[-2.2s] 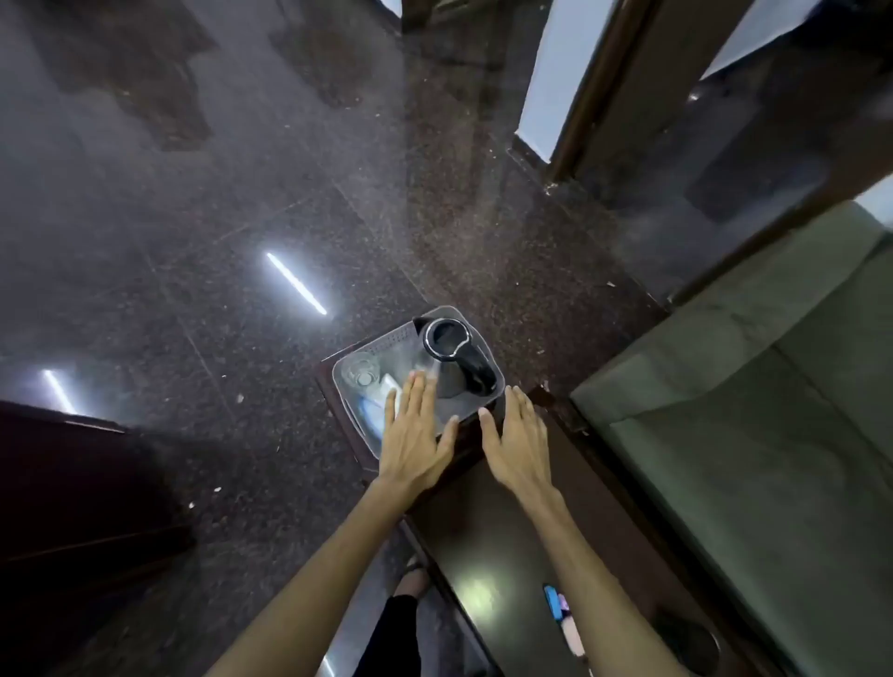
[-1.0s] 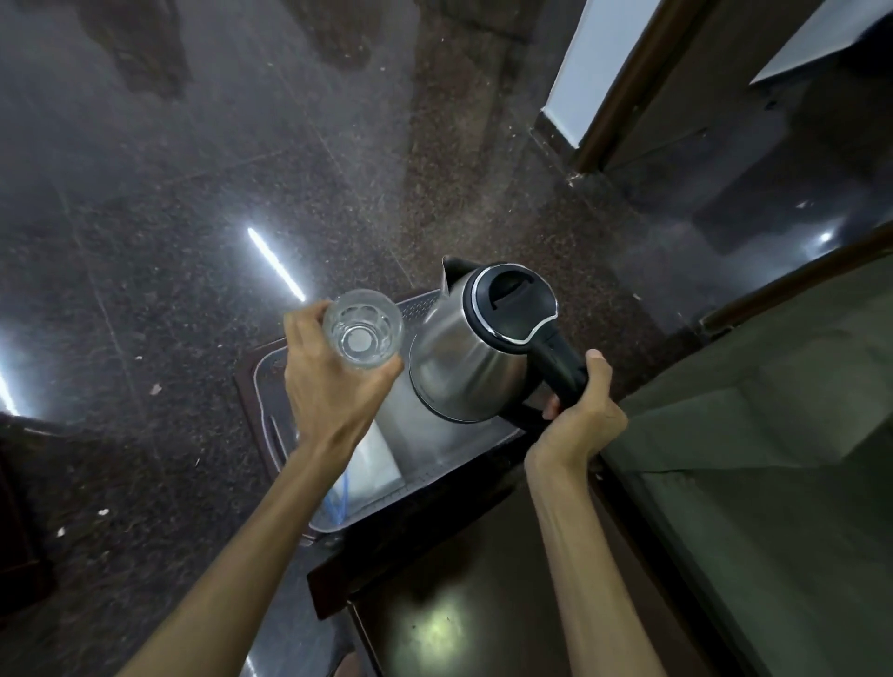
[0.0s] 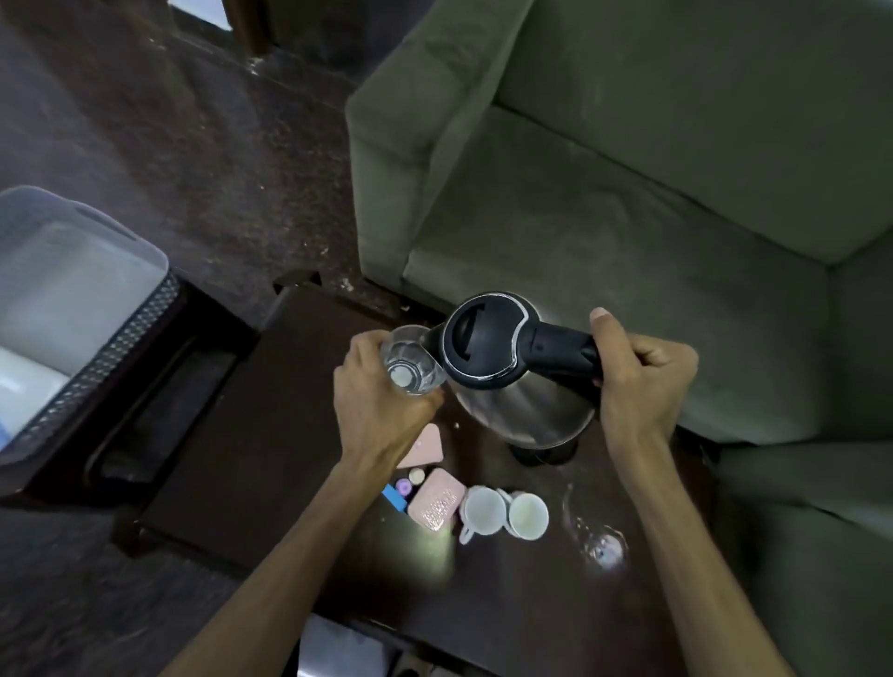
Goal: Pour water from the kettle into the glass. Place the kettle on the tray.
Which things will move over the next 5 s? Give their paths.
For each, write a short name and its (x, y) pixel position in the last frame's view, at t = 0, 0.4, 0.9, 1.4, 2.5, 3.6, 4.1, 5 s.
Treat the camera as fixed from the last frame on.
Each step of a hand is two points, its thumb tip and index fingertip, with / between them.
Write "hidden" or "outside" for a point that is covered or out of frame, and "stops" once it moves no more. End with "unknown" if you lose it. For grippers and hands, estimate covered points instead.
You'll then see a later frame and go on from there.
steel kettle with black handle: (513, 370) (600, 428) (618, 442) (622, 441) (613, 433) (615, 444) (621, 451) (582, 425)
clear drinking glass: (410, 362) (488, 409) (505, 425) (506, 424) (507, 425) (510, 427) (513, 413) (493, 412)
left hand: (439, 386)/(394, 347) (515, 432)/(470, 390) (525, 448)/(485, 406) (524, 449)/(487, 407) (530, 451)/(494, 407) (533, 457)/(499, 412) (541, 439)/(505, 397) (515, 439)/(479, 391)
right hand: (596, 311)/(614, 384) (648, 352)/(688, 420) (631, 368)/(666, 415) (631, 371)/(681, 426) (625, 374)/(668, 420) (644, 389)/(690, 444) (723, 413)/(709, 469) (697, 425)/(666, 479)

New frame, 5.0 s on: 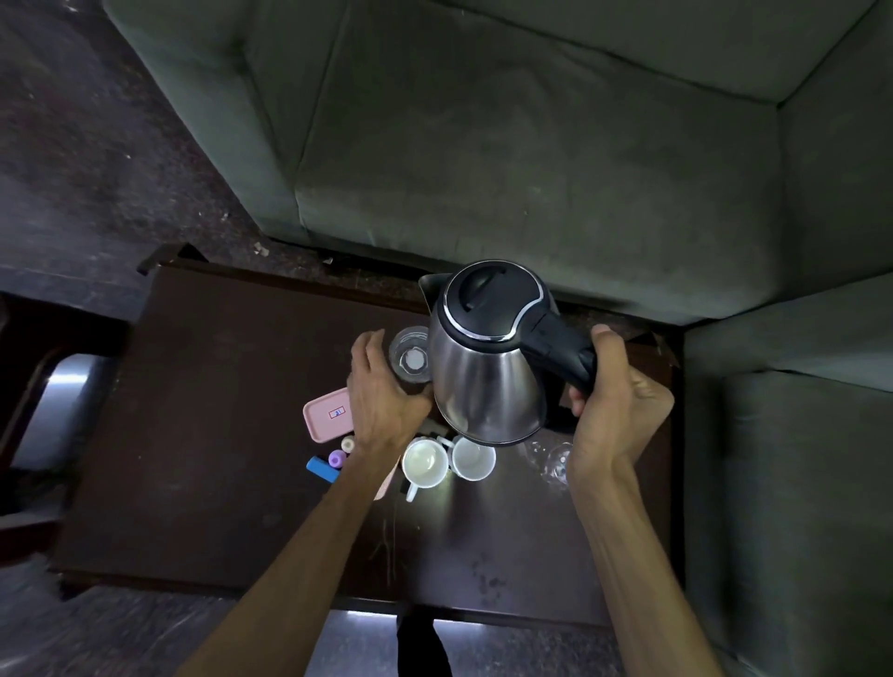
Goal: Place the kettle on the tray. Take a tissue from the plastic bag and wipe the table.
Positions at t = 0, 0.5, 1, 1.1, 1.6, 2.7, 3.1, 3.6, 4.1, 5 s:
steel kettle with black handle: (491, 352) (317, 321) outside outside outside outside stops
plastic zip bag with blue seal: hidden outside outside outside outside outside outside (265, 434) (261, 437) (248, 438)
left hand: (433, 382)/(384, 337) (208, 381)/(203, 346) outside outside outside outside outside (281, 456)/(289, 462) (294, 452)/(297, 460) (269, 449)/(273, 462)
right hand: (601, 326)/(580, 395) (340, 266)/(352, 350) outside outside outside outside outside (314, 466)/(286, 468) (304, 458)/(305, 462) (295, 449)/(302, 459)

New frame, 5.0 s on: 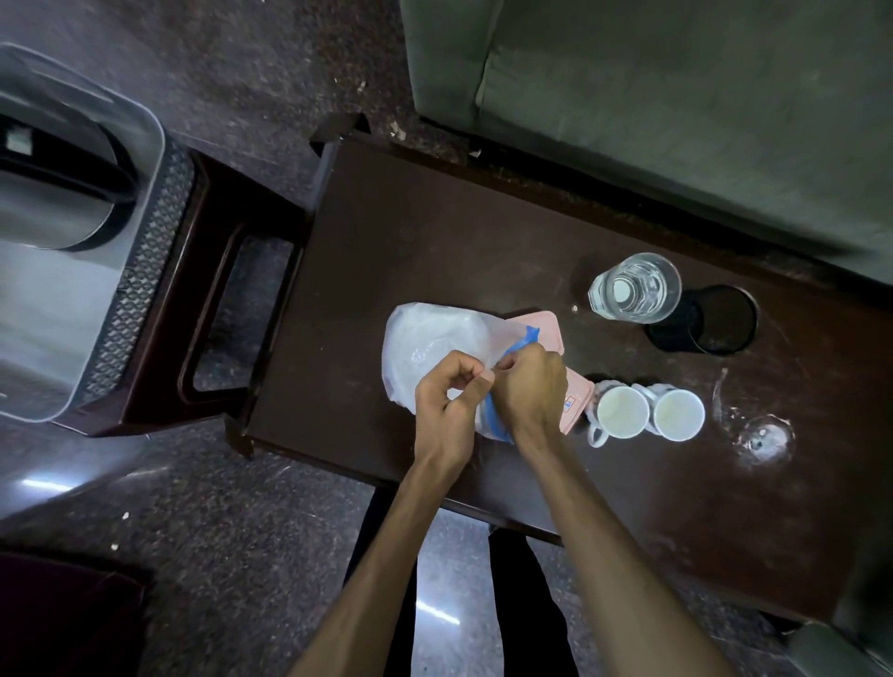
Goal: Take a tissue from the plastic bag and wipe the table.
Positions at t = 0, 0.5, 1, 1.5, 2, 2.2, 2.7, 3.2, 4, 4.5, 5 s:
plastic zip bag with blue seal: (446, 355) (468, 343) (459, 346) (464, 345) (459, 339) (449, 352) (451, 346) (452, 348) (487, 344) (539, 352) (536, 352)
white tissue: hidden hidden hidden hidden (529, 343) (528, 351) (536, 351) (525, 356) (566, 367) (775, 324) (715, 323)
left hand: (484, 374)/(485, 388) (467, 363)/(467, 376) (491, 369)/(493, 381) (482, 362)/(483, 375) (488, 356)/(491, 370) (499, 363)/(499, 378) (481, 362)/(485, 372) (487, 364)/(488, 376) (511, 365)/(513, 378) (593, 366)/(596, 379) (597, 370)/(597, 385)
right hand: (498, 375)/(510, 389) (498, 359)/(507, 365) (508, 362)/(516, 364) (508, 343)/(523, 367) (515, 347)/(533, 351) (507, 360)/(528, 349) (535, 342)/(542, 339) (534, 370)/(522, 375) (550, 387)/(559, 330) (807, 345)/(819, 306) (748, 331)/(747, 314)

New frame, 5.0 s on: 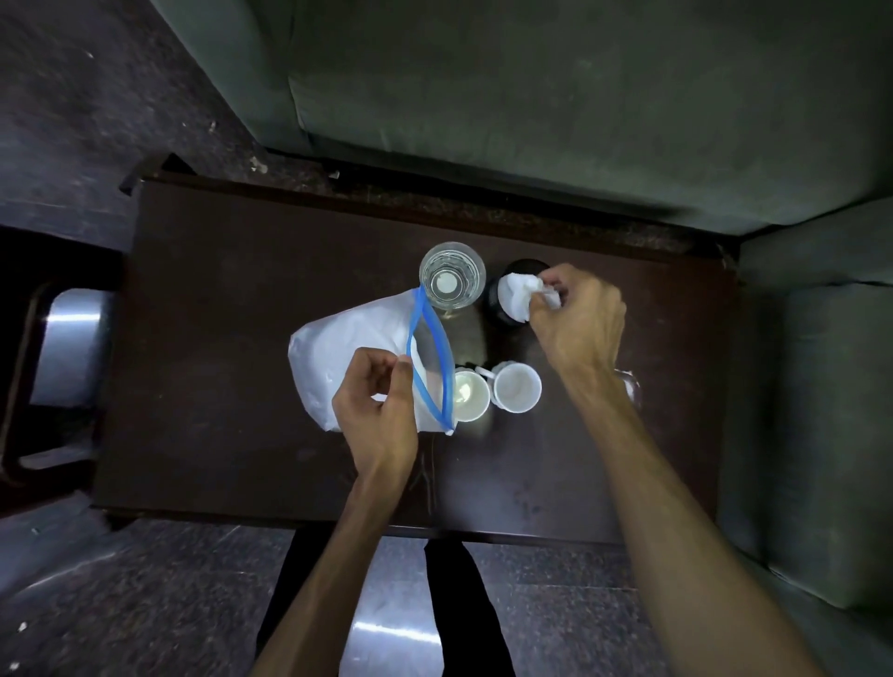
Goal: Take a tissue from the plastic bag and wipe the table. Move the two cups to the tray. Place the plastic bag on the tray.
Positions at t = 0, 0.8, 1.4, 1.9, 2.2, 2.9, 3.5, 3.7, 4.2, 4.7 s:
plastic zip bag with blue seal: (370, 355) (202, 360) (206, 364) (206, 364) (206, 364) (206, 364) (206, 364) (206, 364) (220, 365) (179, 350)
small white cup: (469, 395) (469, 395) (463, 394) (403, 399) (209, 374) outside outside stops
small white cup: (515, 387) (515, 387) (516, 387) (471, 374) (276, 330) outside outside stops
left hand: (399, 361)/(400, 375) (254, 354)/(241, 352) (477, 421)/(465, 410) (426, 432)/(419, 446) (243, 408)/(231, 423) outside outside outside (197, 357)/(190, 310) (128, 342)/(136, 332)
right hand: (540, 297)/(540, 281) (294, 374)/(299, 358) (494, 420)/(495, 403) (453, 417)/(448, 403) (263, 375)/(257, 366) outside outside (91, 366)/(77, 357) (260, 396)/(280, 404) (230, 372)/(259, 366)

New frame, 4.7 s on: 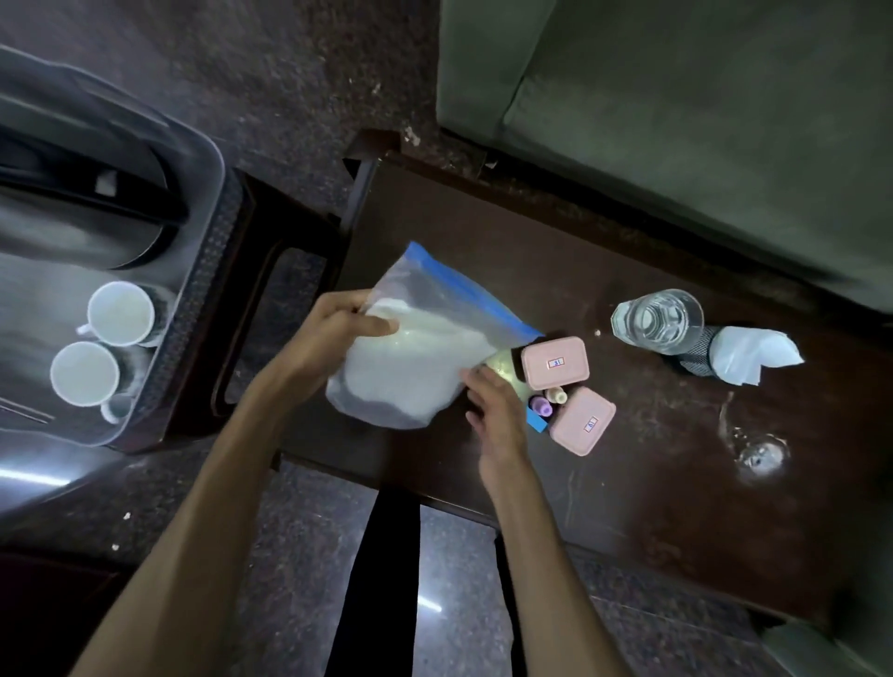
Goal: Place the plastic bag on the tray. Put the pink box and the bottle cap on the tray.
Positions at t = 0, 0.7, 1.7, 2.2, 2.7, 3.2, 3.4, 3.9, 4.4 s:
plastic zip bag with blue seal: (421, 342) (441, 389) outside outside outside outside outside stops
left hand: (394, 331)/(405, 323) (386, 325)/(396, 329) outside outside (41, 328)/outside (33, 353)/outside outside (328, 333)/(337, 323) (553, 420)/(546, 378)
right hand: (457, 371)/(467, 365) (538, 383)/(494, 395) (47, 339)/(37, 319) (4, 353)/(25, 339) (7, 357)/(43, 352) (24, 379)/(52, 374) (15, 330)/(25, 332) (363, 335)/(341, 330) (578, 443)/(611, 393)

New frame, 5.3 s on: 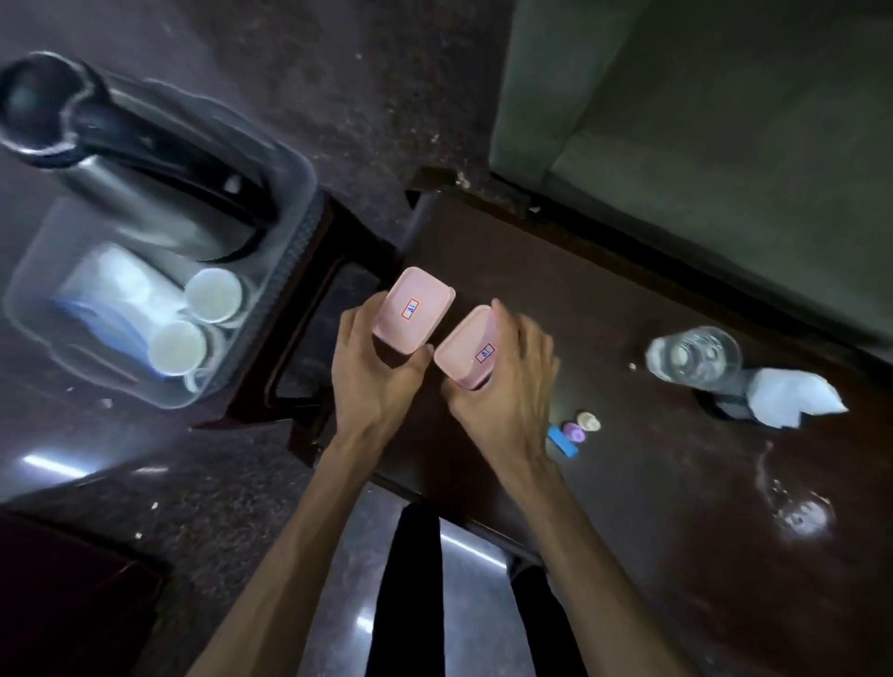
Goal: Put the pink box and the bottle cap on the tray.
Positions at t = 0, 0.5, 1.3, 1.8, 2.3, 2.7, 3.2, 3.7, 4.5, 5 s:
small pink box: (413, 310) (70, 263) (78, 290) stops
small pink box: (472, 348) (128, 307) (142, 304) stops
small purple-capped bottle: (573, 433) (573, 433) (573, 433) (573, 433) (573, 433) (578, 412) (393, 324) (107, 267) (145, 244) (145, 244)
small cream-capped bottle: (587, 422) (587, 422) (587, 422) (587, 422) (585, 419) (600, 398) (422, 315) (146, 258) hidden hidden
small blue stapler: (562, 441) (562, 441) (562, 441) (562, 441) (562, 441) (562, 441) (562, 441) (562, 441) (538, 431) (522, 424)
left hand: (424, 354)/(389, 299) (53, 311)/(17, 261) (109, 306)/(110, 285) (446, 359)/(447, 340) (572, 449)/(565, 423) (585, 412)/(583, 414) (399, 323)/(394, 318) (104, 259)/(94, 248) (502, 404)/(498, 383) (507, 430)/(498, 402)
right hand: (452, 382)/(498, 308) (84, 353)/(135, 269) (164, 305)/(182, 256) (470, 358)/(474, 336) (588, 429)/(594, 419) (600, 402)/(605, 400) (410, 320)/(418, 312) (132, 256)/(158, 246) (516, 398)/(517, 383) (514, 435)/(518, 422)

